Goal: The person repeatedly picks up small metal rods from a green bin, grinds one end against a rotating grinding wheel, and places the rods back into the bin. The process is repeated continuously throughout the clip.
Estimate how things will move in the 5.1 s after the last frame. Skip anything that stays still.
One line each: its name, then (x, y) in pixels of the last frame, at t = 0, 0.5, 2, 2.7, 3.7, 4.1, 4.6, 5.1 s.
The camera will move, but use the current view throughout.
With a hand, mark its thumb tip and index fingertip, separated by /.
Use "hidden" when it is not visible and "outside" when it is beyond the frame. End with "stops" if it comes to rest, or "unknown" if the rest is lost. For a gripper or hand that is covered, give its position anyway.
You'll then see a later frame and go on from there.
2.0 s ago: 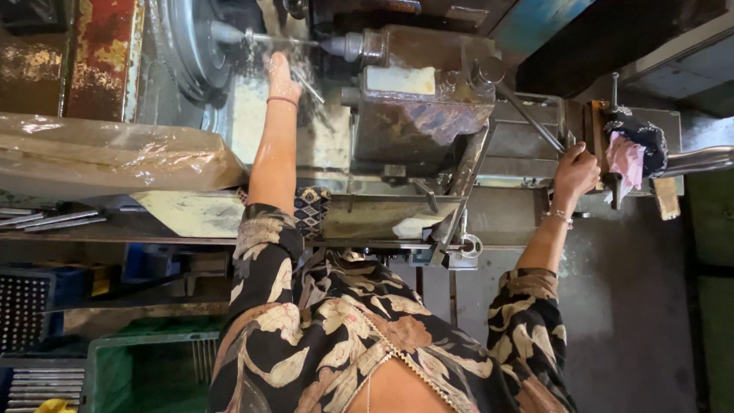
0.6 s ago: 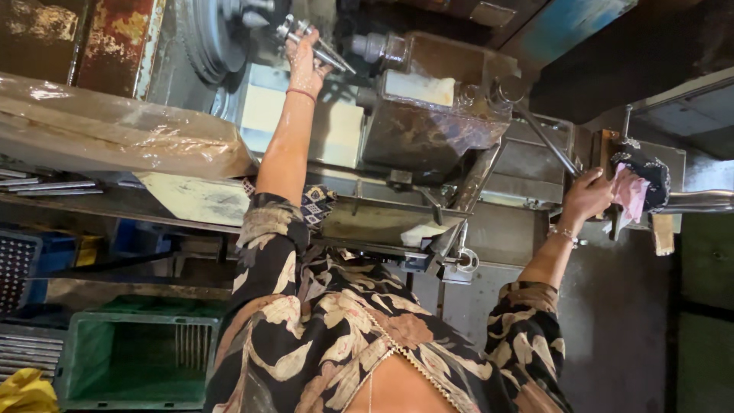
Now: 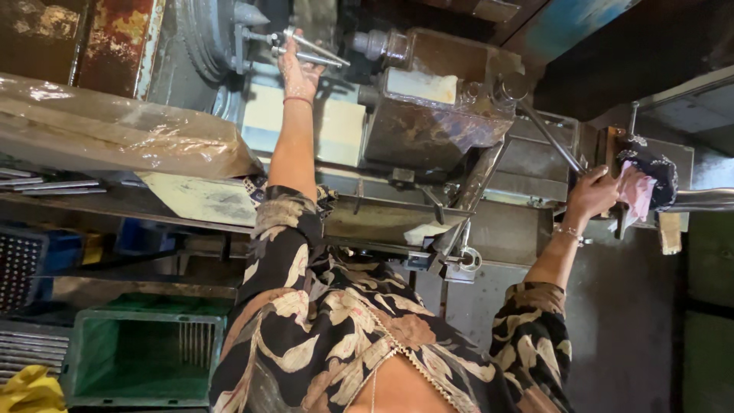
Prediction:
small steel rod: (318, 48) (309, 75) (311, 33) (167, 322) outside (177, 395) hidden hidden
ring-shaped metal clamp: (288, 33) (281, 61) (263, 13) (168, 319) outside outside (250, 379) (295, 368)
long steel lever: (553, 140) (550, 137) (565, 160) stops
left hand: (289, 34)/(292, 29) (277, 42)/(284, 37) (288, 18)/(283, 17) (186, 301)/(181, 316) (135, 392)/(142, 410) (185, 393)/(189, 391) (231, 388)/(233, 386) outside
right hand: (608, 160)/(592, 179) (605, 157)/(593, 175) (527, 251)/(520, 257) (359, 273)/(353, 269) (158, 401)/(156, 392) outside/(151, 406) (278, 376)/(277, 366) (320, 371)/(321, 361)

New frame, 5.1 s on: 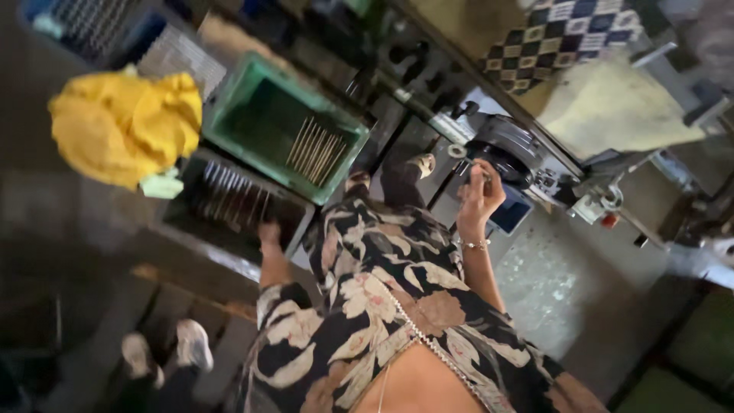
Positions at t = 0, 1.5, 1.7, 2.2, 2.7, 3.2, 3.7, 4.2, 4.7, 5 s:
small steel rod: hidden (448, 137) (453, 143) (483, 158) (488, 162) (480, 157) (424, 158) (400, 140) (314, 176) (302, 190)
ring-shaped metal clamp: (458, 151) (463, 134) (466, 143) (479, 155) (493, 162) (483, 157) (427, 158) (403, 138) (313, 143) (299, 153)
thin hex key: hidden (487, 151) (487, 159) (491, 166) (506, 181) (506, 191) (471, 183) (438, 153) hidden hidden
left hand: (279, 205)/(271, 204) (454, 145)/(457, 121) (472, 153)/(468, 135) (496, 179)/(493, 162) (516, 176)/(505, 166) (510, 174)/(500, 165) (460, 159)/(443, 158) (423, 142)/(413, 143) (317, 124)/(310, 130) (293, 141)/(289, 152)
right hand: (477, 168)/(476, 163) (485, 154)/(482, 145) (494, 167)/(490, 158) (499, 172)/(485, 183) (505, 185)/(505, 172) (498, 200)/(488, 197) (469, 201)/(495, 195) (442, 170)/(460, 174) (507, 175)/(513, 188) (498, 167)/(500, 182)

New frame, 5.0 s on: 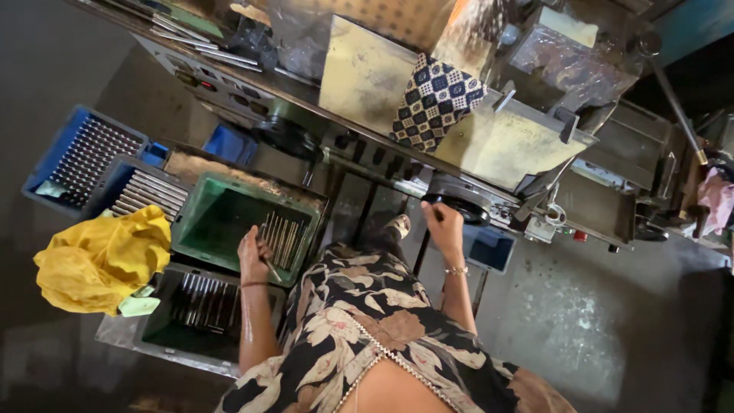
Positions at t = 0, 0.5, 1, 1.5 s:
small steel rod: (268, 264) (262, 271) (239, 306) (239, 307)
ring-shaped metal clamp: (259, 231) (242, 249) (202, 301) (200, 301)
left hand: (254, 222)/(253, 233) (227, 244)/(240, 252) (178, 336)/(200, 299) (175, 335)/(194, 299)
right hand: (424, 203)/(432, 216) (396, 196)/(406, 206) (362, 192)/(371, 204) (363, 194)/(373, 207)

